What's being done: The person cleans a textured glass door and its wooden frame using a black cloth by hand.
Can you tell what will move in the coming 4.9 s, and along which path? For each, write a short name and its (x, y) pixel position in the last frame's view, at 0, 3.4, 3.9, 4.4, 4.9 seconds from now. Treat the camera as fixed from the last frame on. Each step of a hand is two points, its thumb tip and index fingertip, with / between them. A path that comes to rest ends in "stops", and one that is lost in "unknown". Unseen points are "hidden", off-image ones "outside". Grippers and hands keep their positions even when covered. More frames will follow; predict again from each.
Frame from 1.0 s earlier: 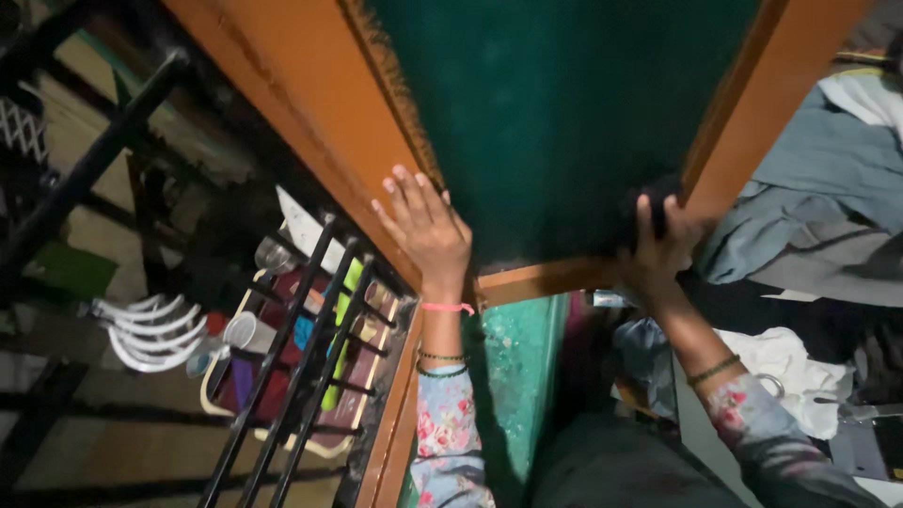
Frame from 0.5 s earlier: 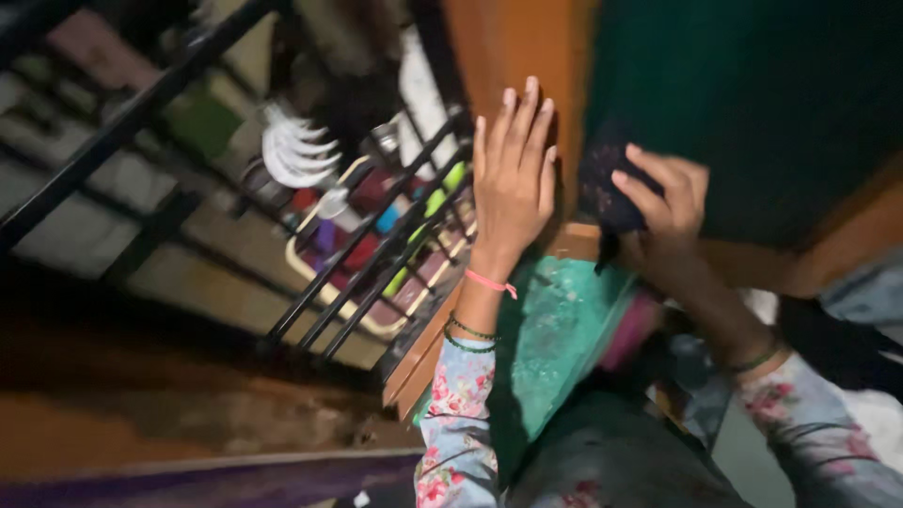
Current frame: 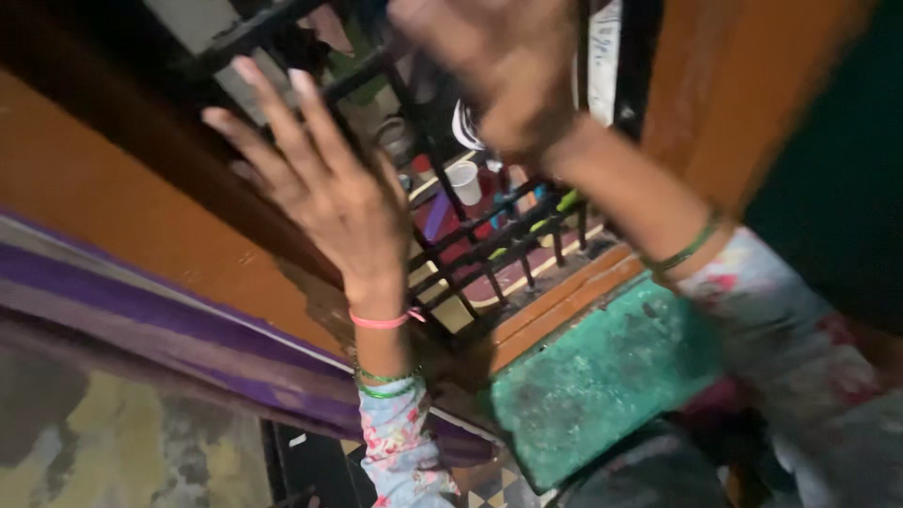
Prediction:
black cloth: hidden (650, 64) (673, 226) outside outside
left hand: (351, 132)/(303, 80) (341, 203)/(348, 191) (433, 291)/(413, 261) (667, 230)/(678, 189) (839, 135)/(873, 88)
right hand: (458, 62)/(421, 32) (633, 81)/(618, 44) (660, 229)/(672, 191) outside outside

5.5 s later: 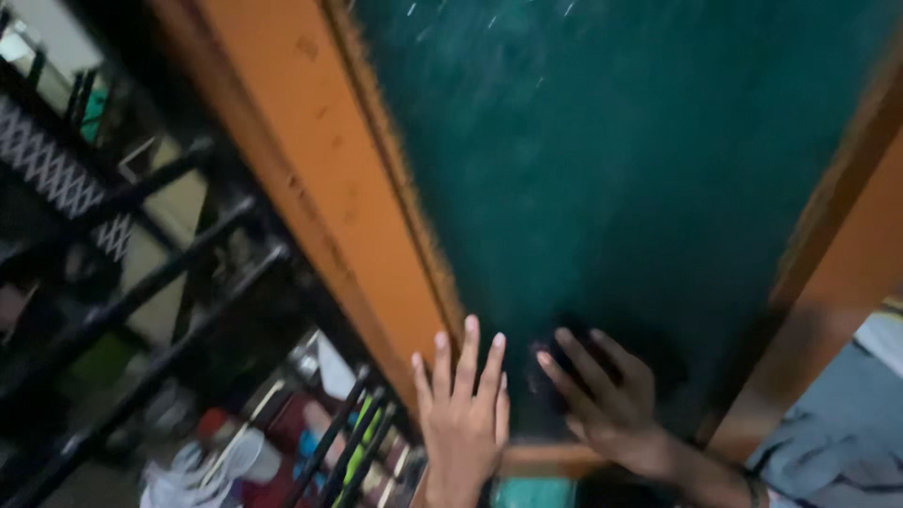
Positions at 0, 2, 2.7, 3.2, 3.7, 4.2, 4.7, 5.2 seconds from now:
black cloth: (576, 370) hidden hidden outside (244, 375) outside (276, 337) (332, 403)
left hand: (500, 381)/(496, 339) outside outside outside outside outside outside outside

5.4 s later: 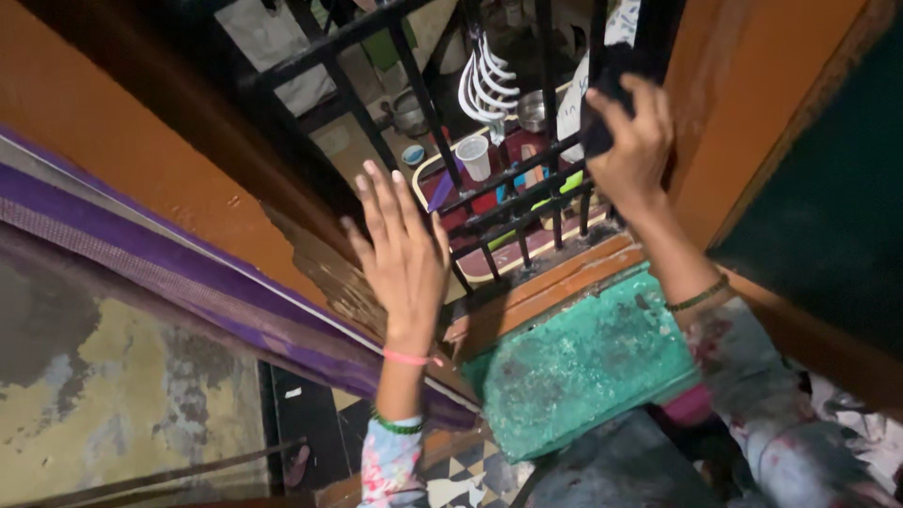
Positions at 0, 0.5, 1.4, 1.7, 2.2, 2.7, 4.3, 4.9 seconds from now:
black cloth: (612, 96) (546, 75) (507, 119) (464, 97) (502, 164) (479, 172) hidden (400, 231)
left hand: (428, 211)/(391, 171) (454, 217)/(402, 190) (454, 223)/(406, 191) (450, 225)/(406, 193) (450, 224)/(406, 192) (456, 242)/(409, 202) (366, 280)/(357, 250) (376, 274)/(361, 247)
right hand: (595, 116)/(592, 86) (546, 77)/(539, 32) (502, 103)/(500, 62) (482, 109)/(451, 58) (512, 184)/(491, 144) (480, 169)/(463, 141) unknown

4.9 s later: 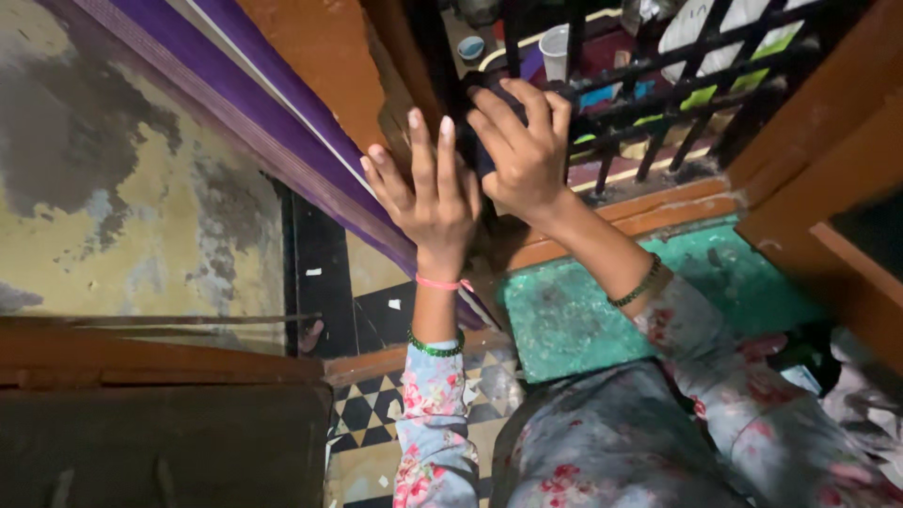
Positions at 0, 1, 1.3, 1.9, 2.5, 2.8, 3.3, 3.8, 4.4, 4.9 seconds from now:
black cloth: (494, 113) (673, 117) (519, 165) (716, 109) (606, 117) (757, 65) (788, 69) (729, 136) (679, 183) (684, 152)
left hand: (455, 160)/(447, 122) (461, 160)/(456, 130) (463, 163)/(458, 132) (461, 164)/(461, 130) (464, 165)/(460, 134) (465, 163)/(465, 134) (464, 167)/(468, 143) (501, 182)/(499, 149) (546, 213)/(544, 174) (570, 243)/(564, 211)
right hand: (487, 149)/(481, 119) (665, 127)/(672, 92) (504, 193)/(492, 160) (684, 129)/(692, 116) (605, 123)/(594, 86) (774, 67)/(771, 24) (770, 115)/(821, 45) (713, 168)/(756, 130) (676, 199)/(694, 178) (669, 146)/(714, 119)

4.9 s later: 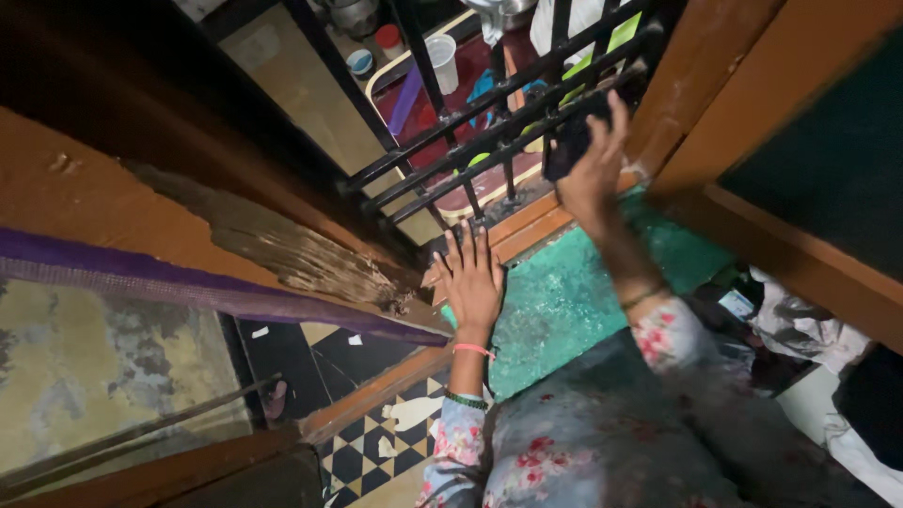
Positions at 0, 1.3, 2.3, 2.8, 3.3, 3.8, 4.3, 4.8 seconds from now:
black cloth: (571, 148) (531, 183) (529, 233) (486, 204) (507, 237) (460, 256) (503, 239) (549, 216)
left hand: (494, 257)/(479, 228) (491, 258)/(478, 228) (493, 258)/(479, 228) (481, 261)/(474, 236) (483, 274)/(469, 246) (458, 286)/(452, 269) (463, 279)/(454, 263) (477, 288)/(461, 263)
right hand: (557, 144)/(589, 112) (553, 201)/(544, 151) (550, 242)/(526, 229) (499, 224)/(483, 184) (523, 258)/(504, 237) (472, 283)/(457, 262) (504, 253)/(493, 232) (547, 217)/(545, 201)

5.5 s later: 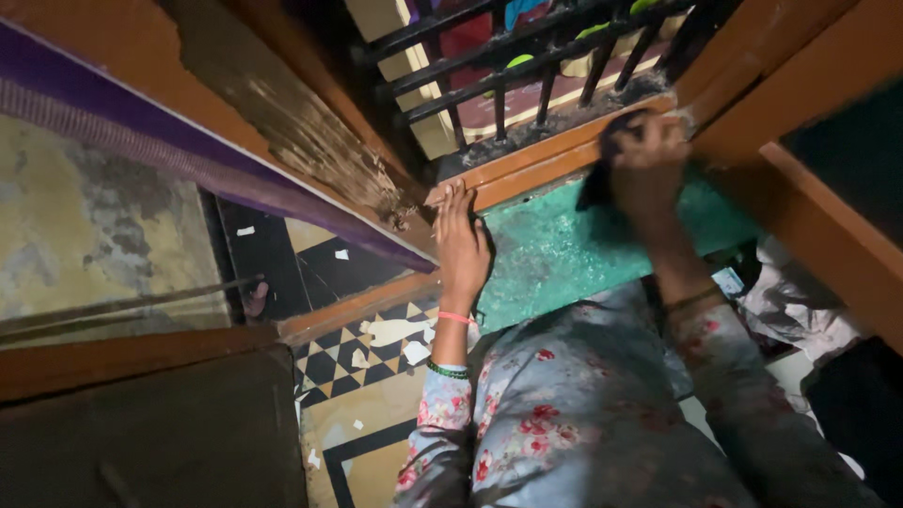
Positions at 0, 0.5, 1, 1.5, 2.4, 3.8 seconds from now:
black cloth: (615, 155) (568, 161) (517, 195) (619, 164) (516, 147) (465, 73)
left hand: (477, 220)/(469, 189) (485, 217)/(467, 189) (482, 213)/(464, 188) (490, 217)/(471, 190) (486, 218)/(471, 190) (422, 99)/(391, 49)
right hand: (614, 162)/(612, 142) (554, 190)/(565, 163) (518, 212)/(506, 187) (633, 150)/(633, 128) (520, 177)/(502, 134) (470, 64)/outside

